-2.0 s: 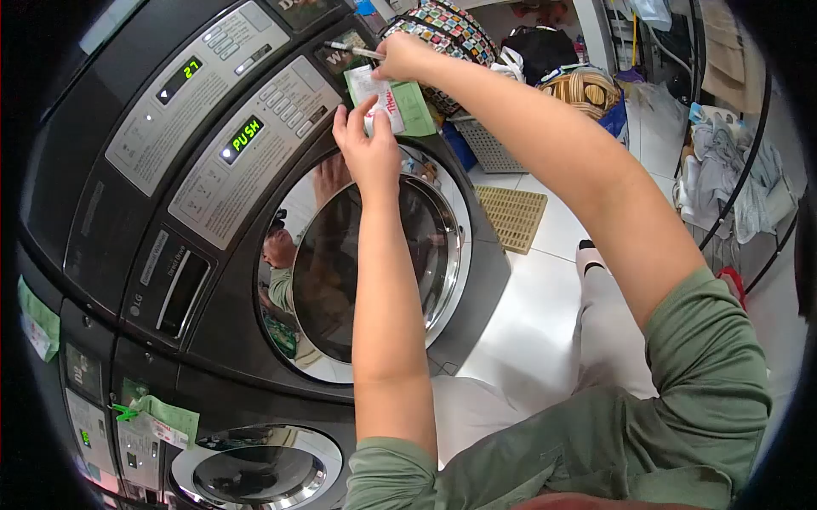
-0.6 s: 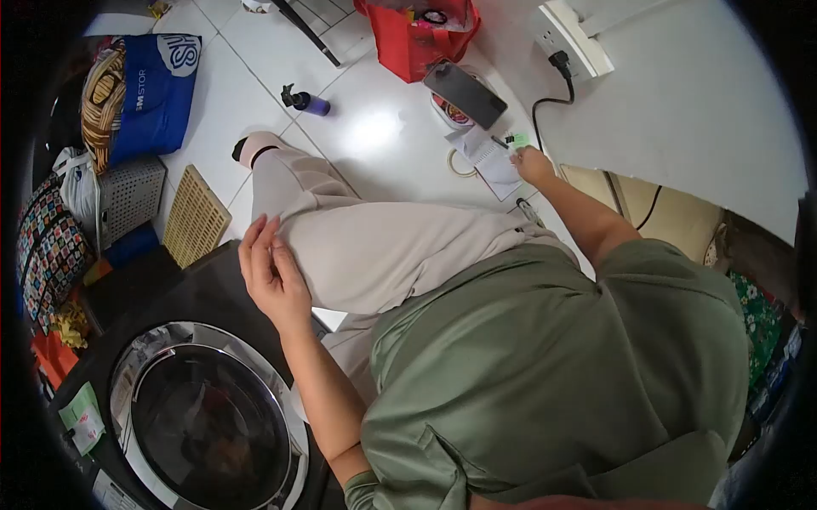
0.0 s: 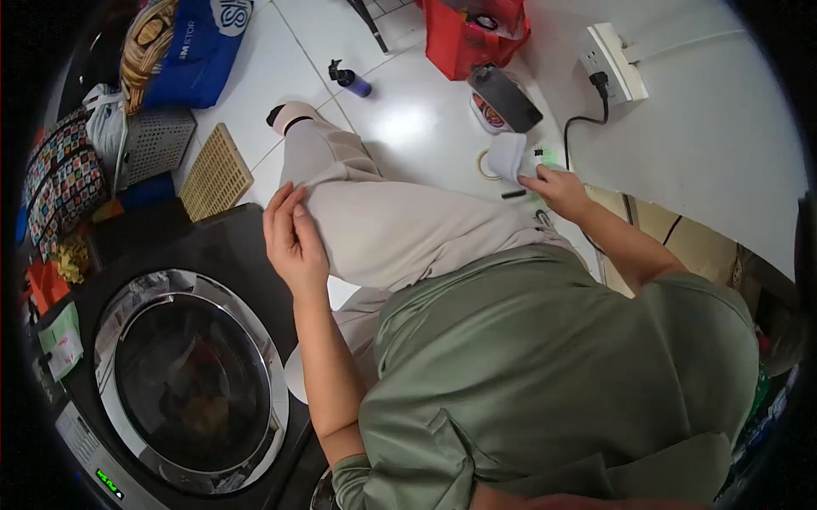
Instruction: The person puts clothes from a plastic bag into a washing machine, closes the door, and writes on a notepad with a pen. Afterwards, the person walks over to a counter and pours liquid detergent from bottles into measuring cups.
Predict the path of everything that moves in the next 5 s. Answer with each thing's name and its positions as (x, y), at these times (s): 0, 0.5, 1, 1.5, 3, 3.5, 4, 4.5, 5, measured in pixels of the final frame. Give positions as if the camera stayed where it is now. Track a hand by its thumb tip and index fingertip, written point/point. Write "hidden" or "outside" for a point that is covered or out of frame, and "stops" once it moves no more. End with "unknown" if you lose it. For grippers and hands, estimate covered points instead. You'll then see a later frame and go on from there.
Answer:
clear pen with black cap: (526, 191) (405, 83) (244, 149) (271, 181) (195, 176) (244, 186) (257, 170) (266, 204) (289, 131)
small spiral notepad: (509, 157) (355, 172) (263, 233) (256, 244) (268, 290) (278, 271) (291, 268) (294, 270) (302, 258)
left hand: (299, 207)/(302, 190) (245, 177)/(270, 132) (231, 261)/(249, 221) (227, 267)/(229, 246) (269, 286)/(260, 241) (275, 272)/(257, 244) (276, 281)/(259, 250) (277, 267)/(278, 257) (296, 264)/(289, 245)
right hand: (537, 187)/(525, 179) (405, 127)/(362, 132) (261, 195)/(252, 195) (278, 225)/(272, 212) (178, 214)/(195, 213) (252, 242)/(260, 200) (258, 213)/(279, 225) (291, 252)/(244, 189) (238, 137)/(250, 125)

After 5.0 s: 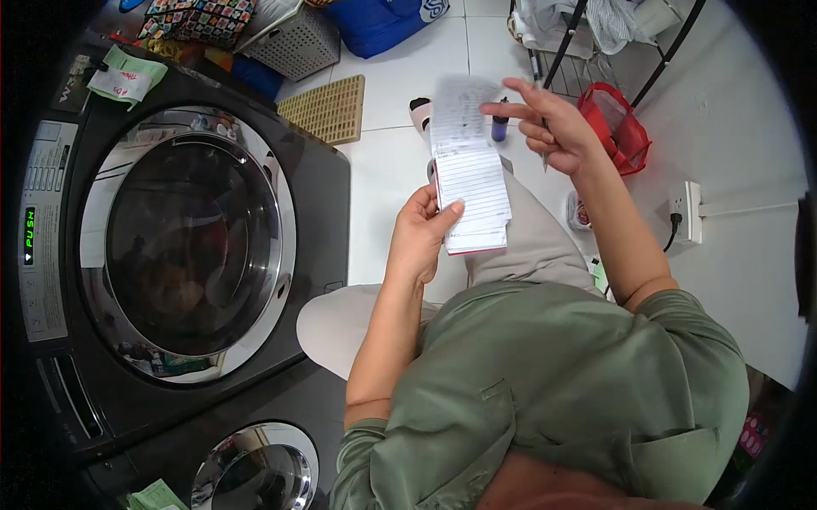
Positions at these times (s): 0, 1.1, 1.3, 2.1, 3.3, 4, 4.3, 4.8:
clear pen with black cap: (540, 117) (509, 121) (513, 95) (500, 154) (500, 146) (503, 148) (492, 138) (503, 176)
small spiral notepad: (471, 199) (455, 187) (460, 191) (462, 190) (464, 191) (469, 196) (460, 192) (465, 209)
left hand: (458, 201)/(452, 186) (434, 188)/(432, 174) (440, 195)/(438, 179) (435, 190)/(429, 178) (441, 193)/(431, 175) (452, 196)/(413, 158) (435, 181)/(402, 171) (437, 186)/(422, 151)
right hand: (520, 91)/(506, 91) (482, 162)/(496, 163) (486, 99)/(471, 114) (492, 183)/(508, 179) (492, 175)/(496, 166) (494, 166)/(494, 174) (489, 168)/(498, 175) (498, 196)/(502, 194)

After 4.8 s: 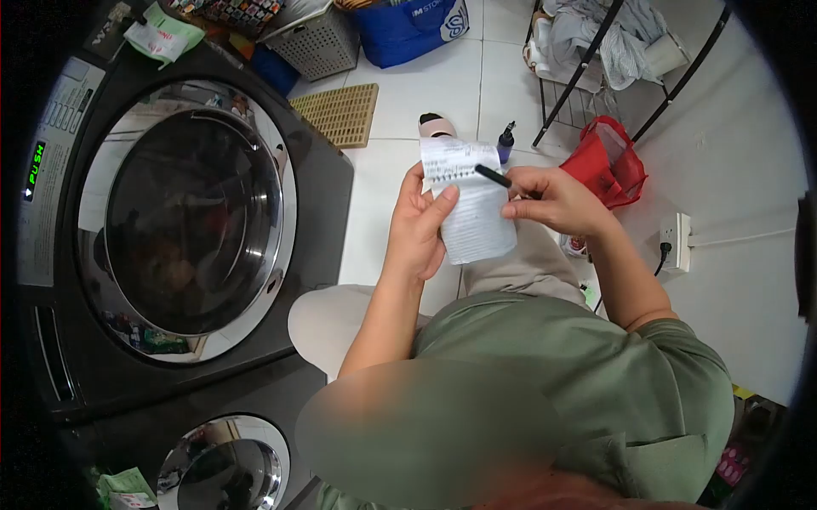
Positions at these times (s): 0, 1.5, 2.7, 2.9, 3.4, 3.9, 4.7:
clear pen with black cap: (513, 187) (545, 117) (503, 143) (500, 134) (497, 113) (503, 126) (563, 143)
small spiral notepad: (475, 214) (474, 237) (473, 192) (473, 181) (462, 182) (468, 176) (479, 196)
left hand: (453, 189)/(440, 157) (455, 211)/(452, 203) (447, 180)/(447, 159) (442, 163)/(425, 135) (430, 159)/(409, 136) (431, 166)/(411, 141) (464, 188)/(461, 172)
right hand: (507, 204)/(510, 204) (520, 119)/(519, 126) (488, 167)/(481, 153) (481, 153)/(475, 144) (470, 144)/(468, 145) (483, 149)/(478, 159) (559, 108)/(521, 123)

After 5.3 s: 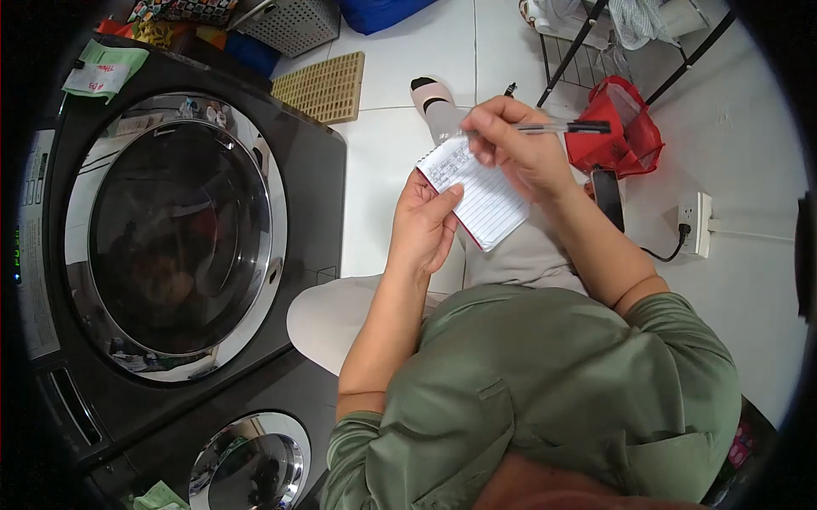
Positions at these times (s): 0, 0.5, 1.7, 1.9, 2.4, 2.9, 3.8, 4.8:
clear pen with black cap: (543, 127) (551, 127) (519, 132) (519, 130) (523, 131) (520, 130) (534, 158) (535, 153)
right hand: (479, 119)/(458, 124) (493, 99)/(484, 105) (446, 143)/(481, 167) (446, 143)/(482, 167) (452, 140)/(482, 166) (455, 141)/(484, 165) (466, 145)/(463, 147) (463, 154)/(465, 148)

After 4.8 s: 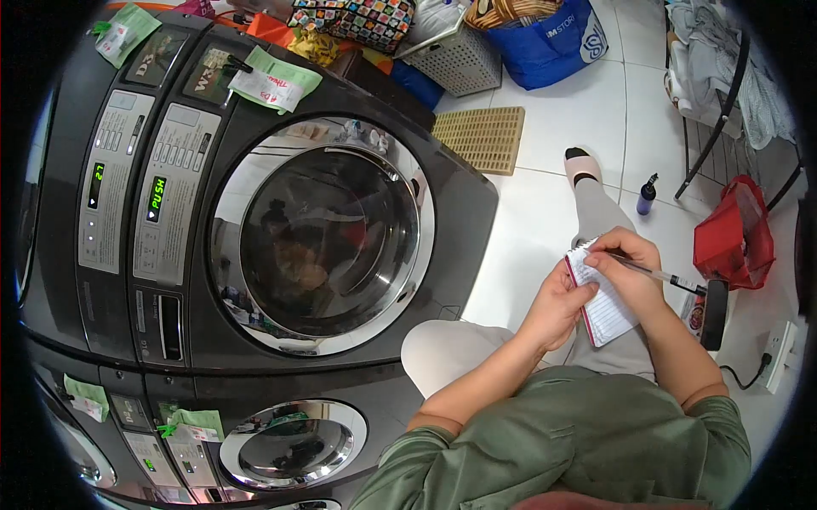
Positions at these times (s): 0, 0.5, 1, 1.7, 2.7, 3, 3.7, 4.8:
clear pen with black cap: (648, 270) (664, 244) (656, 238) (654, 242) (656, 256) (659, 254) (659, 253) (657, 244)
left hand: (593, 287)/(595, 254) (598, 284)/(597, 259) (595, 284)/(596, 258) (594, 284)/(595, 256) (293, 98)/(273, 77) (275, 85)/(265, 86) (228, 75)/(226, 81) (591, 280)/(594, 275)
right hand: (591, 258)/(594, 252) (598, 247)/(612, 270) (600, 243)/(613, 269) (597, 243)/(617, 270) (595, 245)/(607, 263) (597, 243)/(607, 264) (598, 243)/(609, 265) (596, 245)/(610, 271)

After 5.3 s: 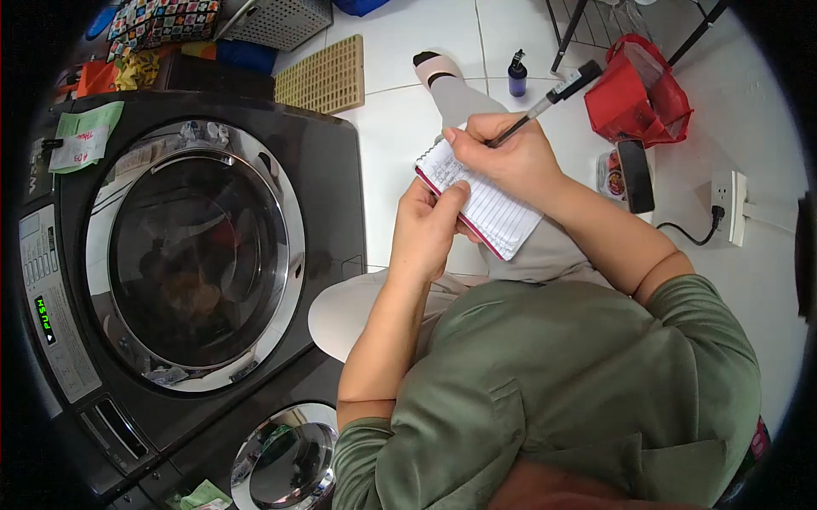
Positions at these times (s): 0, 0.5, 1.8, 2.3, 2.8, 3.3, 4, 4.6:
clear pen with black cap: (534, 112) (537, 109) (633, 233) hidden hidden hidden hidden hidden
small spiral notepad: (479, 196) (482, 195) (619, 254) hidden hidden hidden hidden hidden
left hand: (463, 181)/(468, 172) (464, 182)/(469, 173) (347, 259)/(337, 242) (330, 316)/(324, 313) (359, 343)/(352, 331) (311, 286)/(311, 281) unknown
right hand: (453, 139)/(488, 163) (454, 136)/(493, 159) (627, 252)/(640, 244) (595, 230)/(589, 208) (420, 233)/(398, 229) (424, 146)/(422, 137) outside outside

